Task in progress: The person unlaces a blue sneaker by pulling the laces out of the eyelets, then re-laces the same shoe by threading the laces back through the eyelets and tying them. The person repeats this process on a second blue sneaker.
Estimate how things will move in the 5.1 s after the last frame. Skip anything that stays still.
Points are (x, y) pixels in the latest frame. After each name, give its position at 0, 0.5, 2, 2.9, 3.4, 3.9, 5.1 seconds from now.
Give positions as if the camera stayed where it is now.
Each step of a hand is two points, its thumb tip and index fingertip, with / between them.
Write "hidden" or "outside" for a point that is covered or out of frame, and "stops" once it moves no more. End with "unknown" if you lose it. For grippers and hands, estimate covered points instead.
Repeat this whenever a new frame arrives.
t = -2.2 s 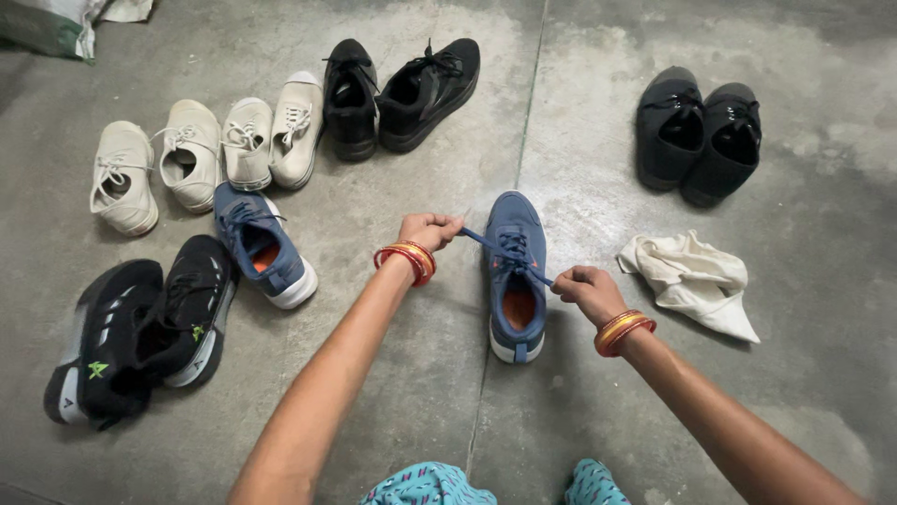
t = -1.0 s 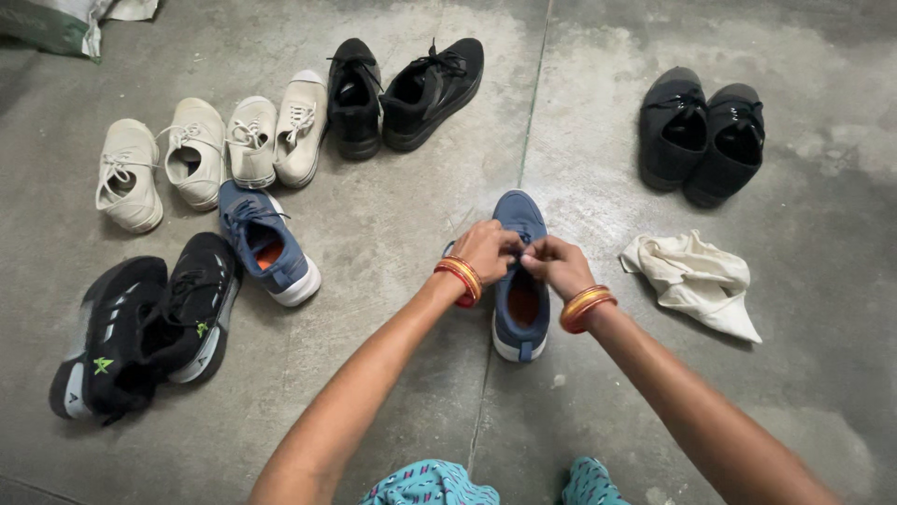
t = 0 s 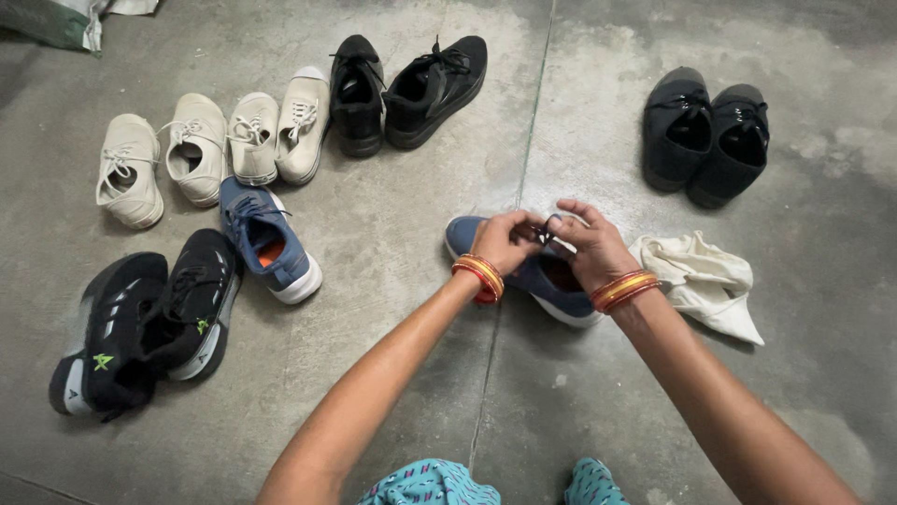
left hand: (539, 247)/(541, 227) (464, 178)/(432, 159) (486, 262)/(475, 254) (513, 249)/(520, 243) (527, 251)/(521, 238) (520, 254)/(507, 248) (519, 249)/(506, 246)
right hand: (560, 224)/(563, 206) (611, 224)/(636, 196) (540, 269)/(547, 276) (538, 250)/(532, 237) (532, 255)/(526, 244) (533, 251)/(529, 248) (528, 253)/(537, 245)

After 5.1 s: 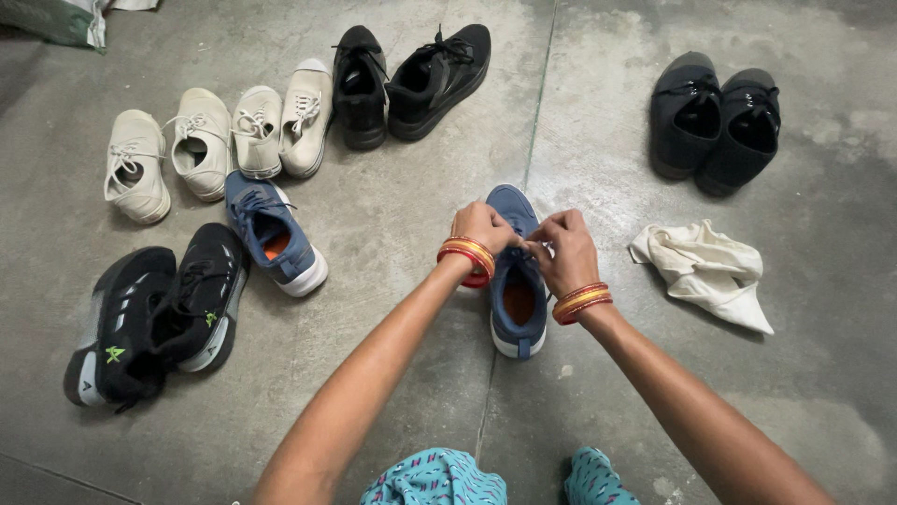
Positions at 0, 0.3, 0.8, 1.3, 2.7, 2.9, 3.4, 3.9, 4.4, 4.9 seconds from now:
left hand: (518, 241)/(504, 238) (520, 233)/(511, 237) (523, 233)/(515, 237) (517, 231)/(503, 231) (511, 197)/(505, 206) (521, 236)/(540, 233) (527, 233)/(540, 219) (525, 220)/(524, 218) (518, 205)/(520, 204) (532, 232)/(530, 223)
right hand: (527, 245)/(536, 237) (517, 256)/(537, 250) (527, 253)/(532, 256) (541, 282)/(536, 286) (567, 267)/(557, 261) (572, 276)/(556, 257) (561, 238)/(558, 230) (550, 223)/(547, 209) (550, 220)/(545, 215) (544, 225)/(546, 226)

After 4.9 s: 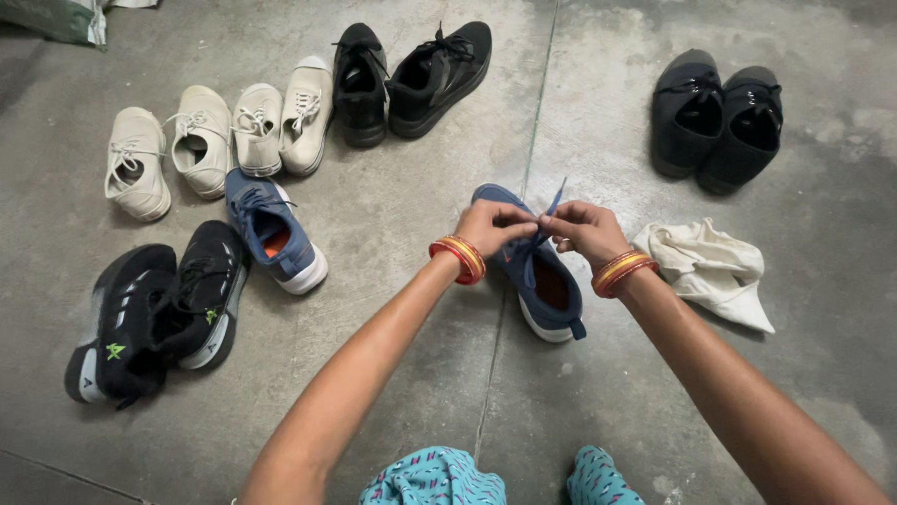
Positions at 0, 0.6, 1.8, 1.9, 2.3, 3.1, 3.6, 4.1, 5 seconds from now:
blue sneaker with orange insole: (530, 265) (529, 264) (525, 260) (526, 261) (579, 174) (612, 134) (617, 92) stops
blue sneaker with orange insole: (275, 231) (275, 231) (275, 231) (275, 231) (275, 231) (275, 231) (275, 231) (322, 239) (525, 254)
left hand: (533, 227)/(531, 219) (537, 224)/(525, 243) (466, 218)/(465, 240) (480, 228)/(478, 262) (508, 162)/(534, 184) (501, 165)/(526, 185) (414, 174)/(389, 162) (362, 221)/(356, 210) (521, 255)/(506, 226)
right hand: (546, 221)/(547, 222) (545, 244)/(545, 229) (559, 263)/(570, 252) (554, 287)/(570, 283) (595, 207)/(608, 215) (579, 203)/(587, 179) (465, 208)/(448, 167) (414, 228)/(398, 197) (550, 231)/(542, 220)

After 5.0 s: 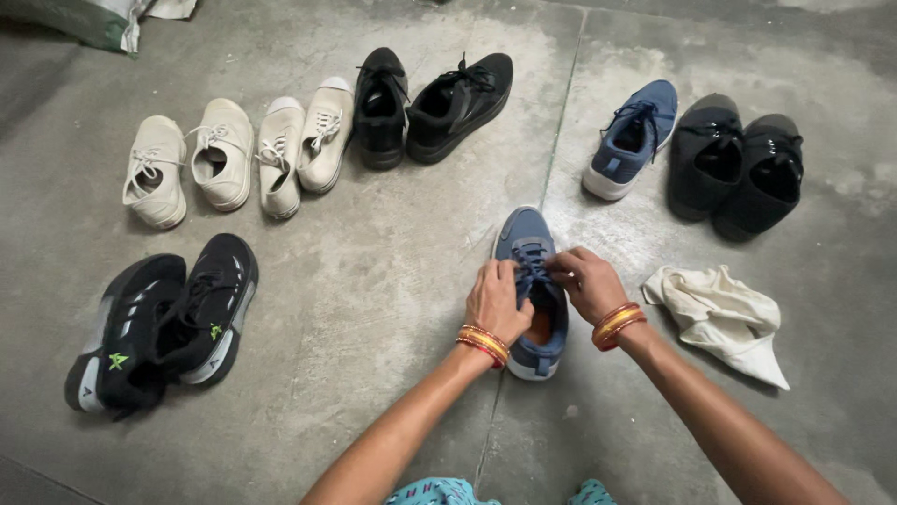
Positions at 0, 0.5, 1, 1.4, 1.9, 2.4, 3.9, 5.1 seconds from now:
blue sneaker with orange insole: (530, 292) (527, 289) (501, 278) (511, 283) (511, 283) (511, 284) (529, 299) (536, 295)
left hand: (526, 298)/(513, 268) (512, 282)/(525, 254) (507, 279)/(515, 250) (515, 268)/(520, 261) (455, 213)/(434, 213) (508, 257)/(503, 253) (536, 268)/(538, 257) (501, 215)/(501, 203)
right hand: (557, 275)/(549, 263) (655, 247)/(665, 247) (687, 266)/(698, 248) (532, 274)/(539, 266) (587, 227)/(589, 231) (531, 296)/(548, 253) (566, 299)/(565, 252) (571, 310)/(579, 262)

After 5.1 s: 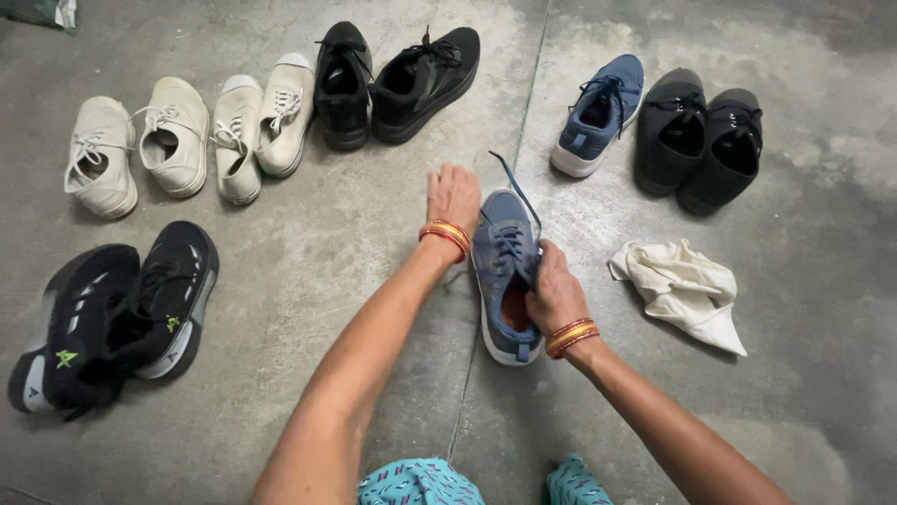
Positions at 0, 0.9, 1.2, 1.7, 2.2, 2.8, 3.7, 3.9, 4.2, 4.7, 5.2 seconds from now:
blue sneaker with orange insole: (506, 278) (507, 279) (513, 280) (517, 284) (495, 297) (498, 288) (503, 264) (508, 263) stops
left hand: (469, 197)/(469, 185) (477, 190)/(475, 188) (532, 247)/(533, 246) (526, 200)/(520, 192) (522, 223)/(501, 208) (490, 268)/(475, 260) (480, 243)/(478, 237) (490, 252)/(491, 242) (496, 249)/(492, 241) (497, 253)/(492, 245) (503, 256)/(494, 241)
right hand: (539, 291)/(546, 243) (536, 293)/(548, 246) (539, 293)/(556, 247) (531, 296)/(540, 276) (518, 304)/(532, 287) (533, 291)/(547, 291) (578, 302)/(594, 286) (659, 271)/(671, 254) (608, 252)/(620, 230) (544, 256)/(541, 249) (591, 250)/(594, 242)

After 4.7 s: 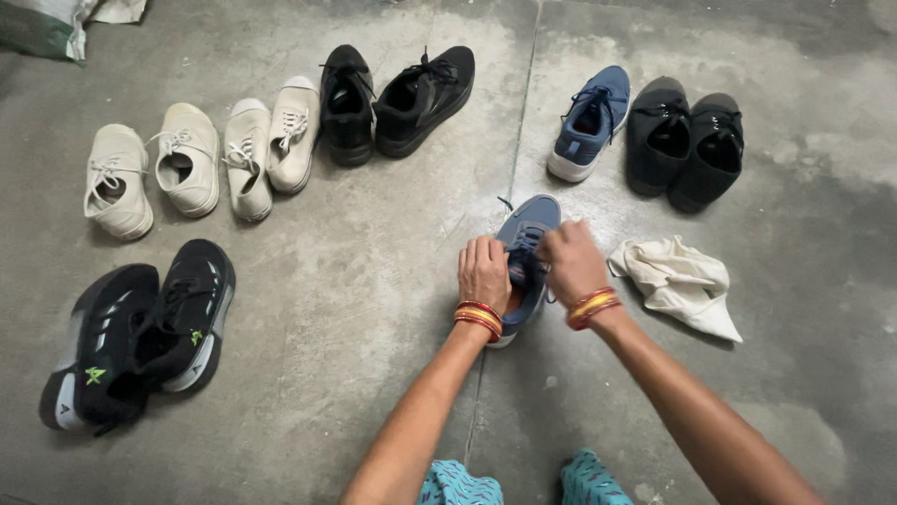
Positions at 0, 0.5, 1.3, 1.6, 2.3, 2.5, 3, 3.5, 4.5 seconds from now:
blue sneaker with orange insole: (520, 268) (522, 264) (522, 254) (526, 255) (521, 253) (523, 252) (530, 248) (538, 255) (530, 257)
left hand: (507, 255)/(502, 247) (513, 257)/(504, 243) (539, 282)/(529, 271) (542, 281)/(534, 267) (540, 280)/(534, 265) (537, 281)/(532, 268) (533, 277)/(528, 264) (521, 266)/(522, 252) (537, 262)/(524, 253)
right hand: (552, 256)/(548, 249) (596, 248)/(598, 241) (539, 245)/(554, 255) (556, 135)/(546, 141) (542, 243)/(543, 234) (542, 236)/(553, 241) (542, 249)/(550, 259) (579, 236)/(590, 220) (573, 260)/(571, 251)

